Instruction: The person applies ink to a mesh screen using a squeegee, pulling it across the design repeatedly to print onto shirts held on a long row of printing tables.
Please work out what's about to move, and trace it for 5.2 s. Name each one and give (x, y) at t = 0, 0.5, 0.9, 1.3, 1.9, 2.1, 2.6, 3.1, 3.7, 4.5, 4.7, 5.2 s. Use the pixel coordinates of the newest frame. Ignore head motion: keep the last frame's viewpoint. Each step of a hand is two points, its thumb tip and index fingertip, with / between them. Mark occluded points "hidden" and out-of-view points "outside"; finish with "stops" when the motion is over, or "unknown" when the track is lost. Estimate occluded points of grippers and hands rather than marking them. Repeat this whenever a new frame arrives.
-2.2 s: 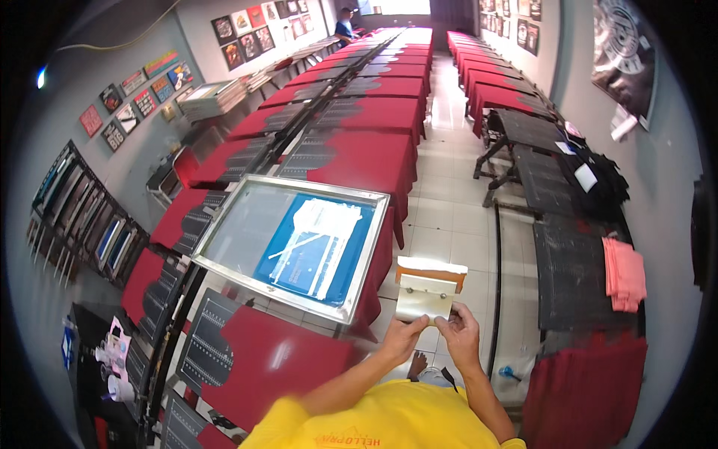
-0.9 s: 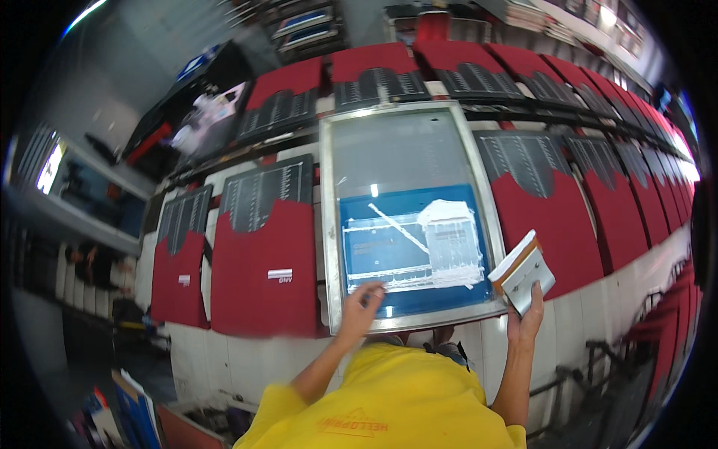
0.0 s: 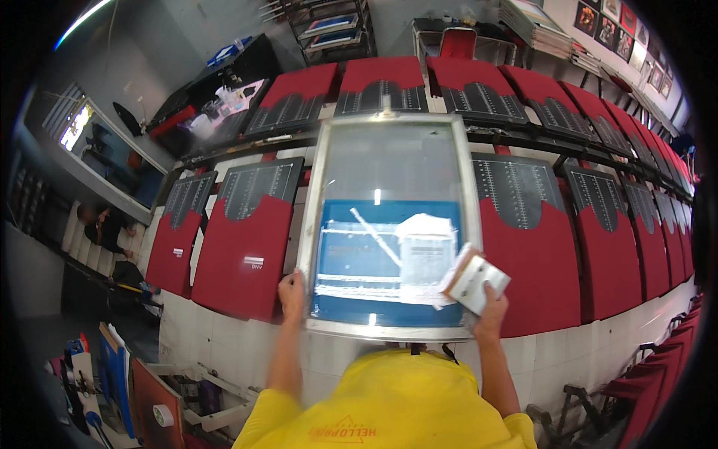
aluminium printing screen with blue stencil: (389, 220) (556, 274) (545, 281) (445, 236) (387, 248) (387, 244) (381, 236) stops
metal-handled squeegee: (476, 281) (600, 383) (571, 394) (535, 316) (478, 302) (474, 298) (469, 288) (466, 287) (462, 288) (434, 242) (424, 249) (412, 246)
left hand: (297, 269)/(301, 276) (471, 297)/(468, 291) (451, 296)/(450, 291) (346, 297)/(346, 296) (295, 299)/(302, 305) (292, 291)/(298, 295) (290, 285)/(296, 292) (290, 285)/(295, 290) (292, 287)/(299, 289) (385, 351)/(392, 361) (388, 349)/(394, 361) (388, 351)/(388, 364)
right hand: (486, 283)/(483, 280) (606, 395)/(605, 386) (578, 403)/(576, 393) (547, 321)/(543, 311) (490, 306)/(487, 299) (484, 301)/(482, 294) (480, 292)/(478, 285) (478, 290)/(476, 284) (473, 290)/(472, 287) (444, 257)/(447, 239) (438, 263)/(433, 245) (429, 256)/(424, 244)

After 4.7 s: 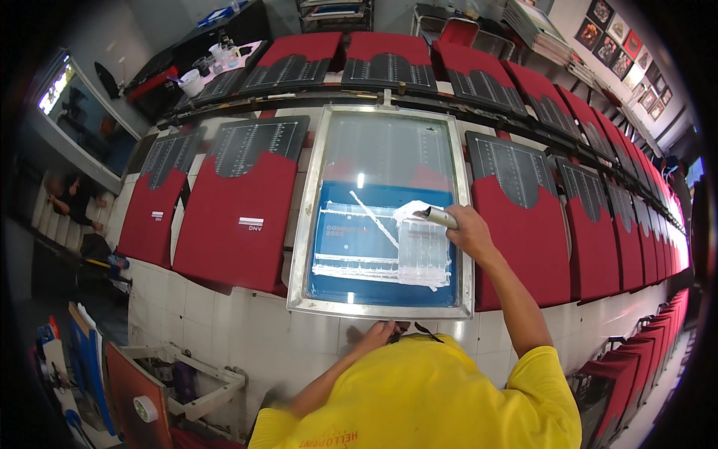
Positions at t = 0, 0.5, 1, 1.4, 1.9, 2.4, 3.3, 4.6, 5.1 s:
metal-handled squeegee: (438, 217) (423, 214) (426, 264) (425, 265) (425, 275) (424, 276) (426, 234) (424, 293) (422, 297)
left hand: (395, 319)/(398, 332) (396, 320)/(393, 336) (394, 323)/(399, 331) (393, 322)/(398, 336) (392, 322)/(393, 335) (386, 318)/(392, 321) (411, 243)/(422, 229) (410, 316)/(418, 298) (399, 318)/(405, 301)
right hand: (450, 231)/(448, 213) (439, 225)/(436, 212) (438, 281)/(435, 264) (435, 280)/(433, 265) (440, 285)/(436, 273) (439, 287)/(434, 275) (439, 241)/(437, 236) (434, 305)/(431, 293) (440, 310)/(446, 290)

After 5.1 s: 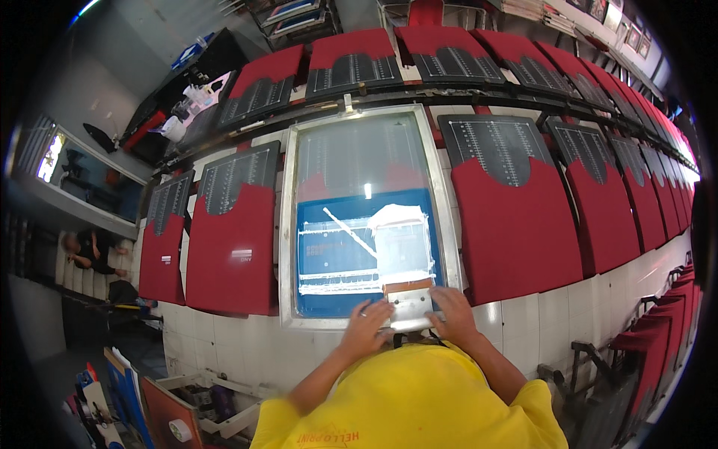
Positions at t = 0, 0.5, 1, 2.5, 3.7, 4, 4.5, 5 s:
aluminium printing screen with blue stencil: (365, 210) (363, 211) (364, 210) (402, 201) (501, 197) stops
metal-handled squeegee: (409, 303) (409, 305) (409, 305) (463, 302) (552, 276) stops
left hand: (389, 327)/(392, 309) (273, 293)/(268, 287) (276, 288)/(277, 288) (312, 295)/(320, 299) (436, 274)/(432, 272) (435, 274)/(431, 273) (433, 275)/(430, 280) (446, 274)/(435, 270)
right hand: (430, 314)/(433, 293) (454, 282)/(452, 260) (463, 256)/(462, 239) (508, 275)/(505, 262) (579, 254)/(576, 243) (580, 254)/(576, 244) (574, 255)/(571, 244) (578, 254)/(577, 241)

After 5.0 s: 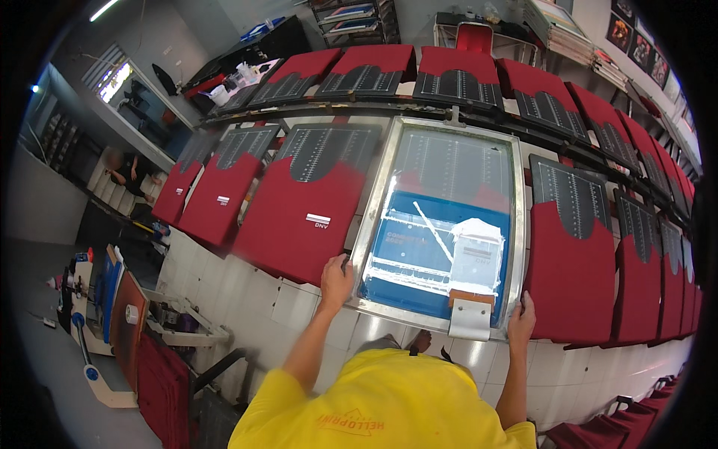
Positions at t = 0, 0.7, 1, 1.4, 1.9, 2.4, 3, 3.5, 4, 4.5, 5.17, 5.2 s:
metal-handled squeegee: (470, 314) (473, 301) (484, 256) (483, 233) (471, 288) (467, 299) (469, 289) (475, 247) (463, 309) (459, 316) stops
left hand: (348, 261)/(344, 257) (439, 336)/(445, 343) (443, 329)/(443, 346) (441, 331)/(434, 349) (438, 331)/(436, 349) (453, 310)/(463, 296) (456, 299)/(465, 285) (463, 244)/(471, 237) (448, 323)/(459, 307) (438, 336)/(447, 316) (341, 260)/(341, 263) (341, 259)/(341, 263)
right hand: (517, 305)/(523, 292) (484, 319)/(483, 303) (494, 275)/(496, 260) (496, 246)/(497, 232) (483, 307)/(484, 290) (481, 310)/(478, 298) (486, 299)/(483, 291) (489, 250)/(489, 245) (479, 319)/(479, 310) (472, 336)/(484, 313) (511, 301)/(513, 292) (511, 301)/(513, 292)

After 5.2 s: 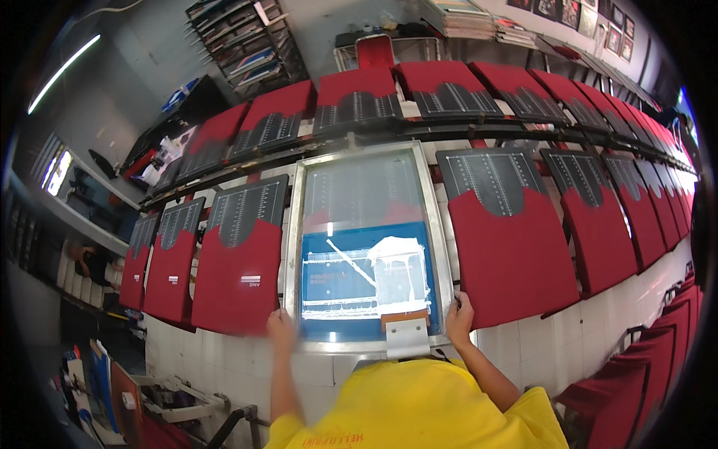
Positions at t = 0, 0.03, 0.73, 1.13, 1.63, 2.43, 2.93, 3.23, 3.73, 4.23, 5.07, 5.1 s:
aluminium printing screen with blue stencil: (365, 241) (364, 240) (372, 244) (462, 237) (495, 230) (490, 227) (490, 233) (502, 229) stops
metal-handled squeegee: (406, 333) (406, 334) (420, 340) (515, 329) (544, 309) (541, 305) (545, 304) (554, 302) (553, 292) stops
left hand: (282, 310)/(284, 312) (282, 310)/(285, 313) (285, 317)/(288, 321) (378, 322)/(379, 323) (426, 303)/(423, 301) (425, 300)/(423, 301) (432, 298)/(426, 301) (464, 304)/(457, 301) (532, 333)/(536, 340) (524, 325)/(530, 335) (544, 313)/(549, 295) (542, 310)/(548, 292)
right hand: (455, 302)/(455, 292) (455, 301)/(455, 292) (468, 303)/(467, 293) (553, 292)/(551, 282) (575, 276)/(572, 268) (571, 272)/(568, 264) (572, 269)/(569, 264) (572, 296)/(574, 277) (567, 303)/(565, 290) (562, 292)/(558, 284) stops

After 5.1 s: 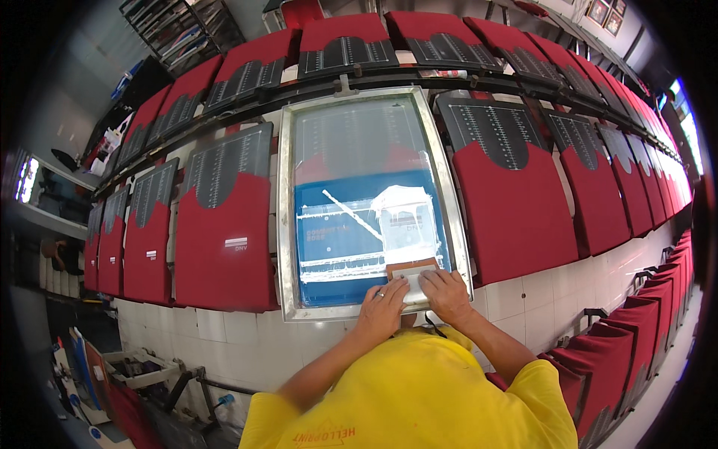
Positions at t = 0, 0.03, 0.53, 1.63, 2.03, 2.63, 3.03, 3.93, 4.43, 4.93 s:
aluminium printing screen with blue stencil: (366, 196) (366, 196) (366, 196) (366, 196) (366, 196) (364, 197) (363, 190) (446, 188) (508, 185) (507, 180)
metal-handled squeegee: (413, 280) (412, 275) (410, 247) (416, 282) (414, 288) (412, 288) (412, 289) (498, 283) (548, 268) (547, 261)
left hand: (399, 301)/(407, 282) (398, 298)/(406, 278) (395, 267)/(403, 248) (401, 301)/(408, 282) (403, 317)/(407, 298) (273, 283)/(270, 280) (279, 275)/(279, 280) (367, 279)/(367, 282) (438, 261)/(431, 262) (440, 254)/(436, 257)
right hand: (430, 287)/(424, 276) (429, 283)/(423, 273) (429, 252)/(424, 248) (431, 286)/(426, 277) (425, 315)/(425, 290) (464, 260)/(462, 249) (463, 253)/(461, 246) (537, 247)/(533, 239) (577, 240)/(573, 232) (575, 232)/(571, 225)

